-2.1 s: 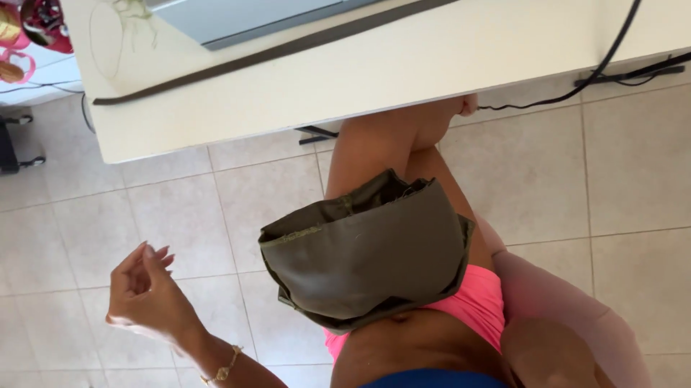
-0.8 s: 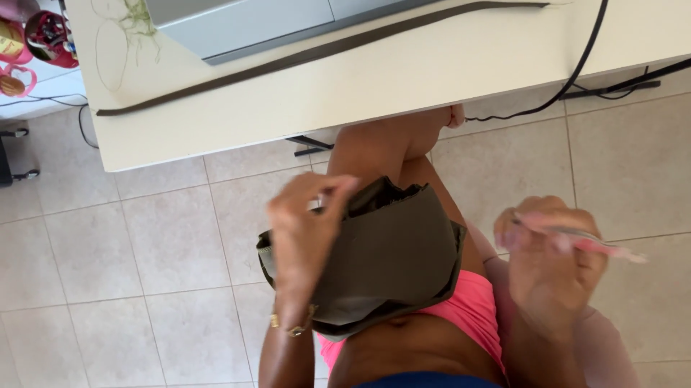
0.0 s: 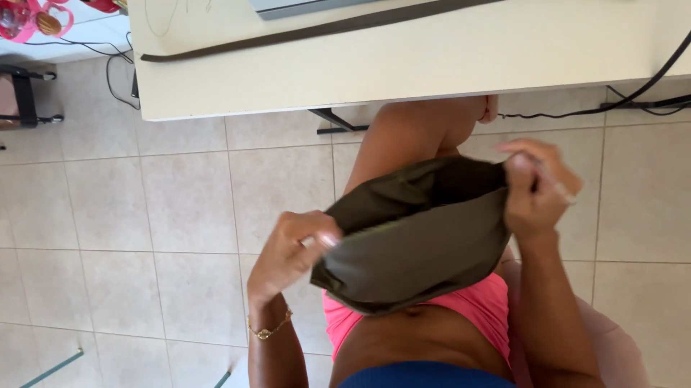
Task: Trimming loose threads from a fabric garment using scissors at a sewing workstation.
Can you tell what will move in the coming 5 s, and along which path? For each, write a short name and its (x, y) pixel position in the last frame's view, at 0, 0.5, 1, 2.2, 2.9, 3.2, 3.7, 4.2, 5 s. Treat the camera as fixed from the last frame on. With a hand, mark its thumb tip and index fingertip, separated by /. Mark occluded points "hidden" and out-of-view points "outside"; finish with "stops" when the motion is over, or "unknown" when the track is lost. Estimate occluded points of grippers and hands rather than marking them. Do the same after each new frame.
olive green fabric garment: (412, 237) (428, 224) (426, 231) (407, 250) (457, 240) (456, 239) (451, 235) (455, 227) (426, 246)
pink tweezers: (551, 181) (554, 154) (445, 191) (471, 19) stops
left hand: (336, 236)/(338, 252) (385, 243)/(384, 235) (403, 239)/(373, 231) outside (472, 231)/(454, 193) (480, 221)/(469, 223) (449, 214)/(431, 223) (462, 258)/(445, 236) (396, 219)/(405, 234)
right hand: (521, 154)/(501, 149) (534, 139)/(516, 117) (426, 190)/(411, 191) (467, 102)/(467, 97) (487, 204)/(497, 204) (494, 215)/(500, 222) (638, 157)/(634, 160) outside (454, 252)/(463, 248)

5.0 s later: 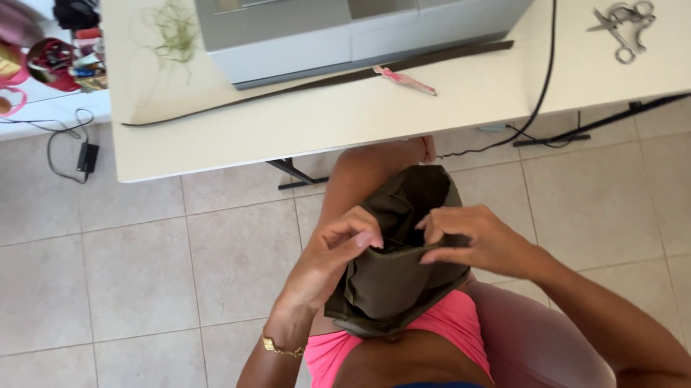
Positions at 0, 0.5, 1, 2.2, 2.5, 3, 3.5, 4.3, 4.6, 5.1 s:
olive green fabric garment: (397, 259) (390, 256) (386, 259) (386, 259) (397, 250) (390, 230) (386, 247) (346, 237) stops
left hand: (370, 235)/(379, 248) (221, 250)/(245, 258) outside (372, 268)/(377, 255) (397, 267)/(388, 260) (405, 268)/(408, 262) (391, 269)/(389, 267) (383, 333)/(368, 336) (383, 288)/(372, 310) (386, 251)/(371, 272)
right hand: (421, 260)/(428, 255) (418, 248)/(421, 240) (433, 246)/(426, 240) (589, 243)/(587, 241) (529, 258)/(523, 240) (445, 247)/(444, 270) (543, 191)/(539, 200) (403, 293)/(384, 292) (414, 280)/(392, 277) (425, 263)/(395, 229)

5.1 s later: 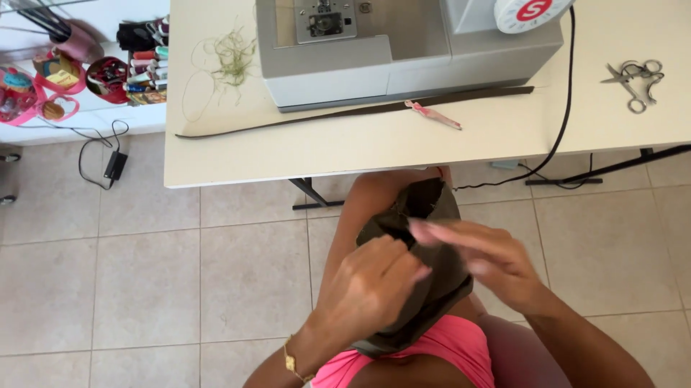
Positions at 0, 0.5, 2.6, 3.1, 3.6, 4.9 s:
olive green fabric garment: (426, 269) (426, 269) (394, 237) (387, 226) (384, 225) (391, 225)
small metal scissors: (641, 79) (641, 79) (545, 200) (386, 284) stops
left hand: (418, 261)/(402, 281) (421, 245)/(410, 232) (369, 257)/(367, 253) (357, 261)/(361, 254) stops
right hand: (455, 275)/(429, 241) (453, 247)/(417, 223) (548, 171)/(540, 175) (379, 333)/(382, 306) (372, 327)/(377, 305) (374, 322)/(376, 305)

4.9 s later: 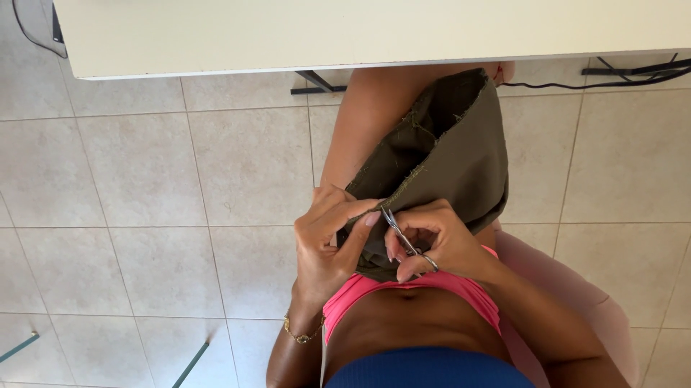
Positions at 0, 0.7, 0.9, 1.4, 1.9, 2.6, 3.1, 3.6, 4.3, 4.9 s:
olive green fabric garment: (432, 172) (436, 171) (436, 172) (438, 172) (426, 178) (431, 174) (437, 173) (427, 180) (431, 178) (416, 190)
small metal scissors: (406, 240) (404, 236) (405, 243) (409, 231) (533, 181) (453, 197) (482, 228) (490, 204) (516, 204) (512, 220)
left hand: (374, 211)/(382, 202) (379, 213)/(387, 207) (376, 213)/(384, 207) (380, 212)/(391, 205) (371, 211)/(381, 204) (383, 217)/(391, 205) (393, 220)/(408, 211) (413, 211)/(419, 188) (410, 207)/(428, 183) (403, 203)/(404, 163)
right hand: (389, 283)/(393, 258) (385, 271)/(395, 254) (389, 283)/(393, 262) (392, 273)/(397, 254) (535, 208)/(503, 193) (424, 203)/(421, 206) (436, 223)/(432, 211) (437, 205)/(451, 171) (481, 186)/(474, 188) (458, 202)/(458, 195)

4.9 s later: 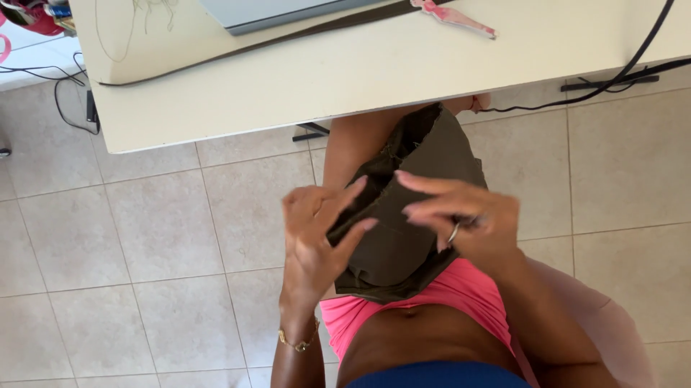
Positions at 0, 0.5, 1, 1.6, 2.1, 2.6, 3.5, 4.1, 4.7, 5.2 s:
olive green fabric garment: (402, 207) (402, 207) (402, 207) (432, 249) (393, 247) (391, 254) (386, 253) (386, 254) (387, 252) (390, 291)
small metal scissors: (462, 224) (489, 208) (493, 212) (642, 294) (447, 182) (430, 239) (422, 256) (425, 258) (427, 268) (438, 252)
left hand: (375, 222)/(368, 187) (256, 124)/(251, 112) unknown
right hand: (416, 214)/(414, 208) (430, 203)/(429, 185) (440, 219)/(436, 179) (522, 312)/(538, 297) (421, 193)/(426, 180) (419, 288)/(416, 256) (415, 300)/(411, 279) (418, 304)/(413, 284) (412, 309)/(416, 292) (403, 265)/(384, 224)

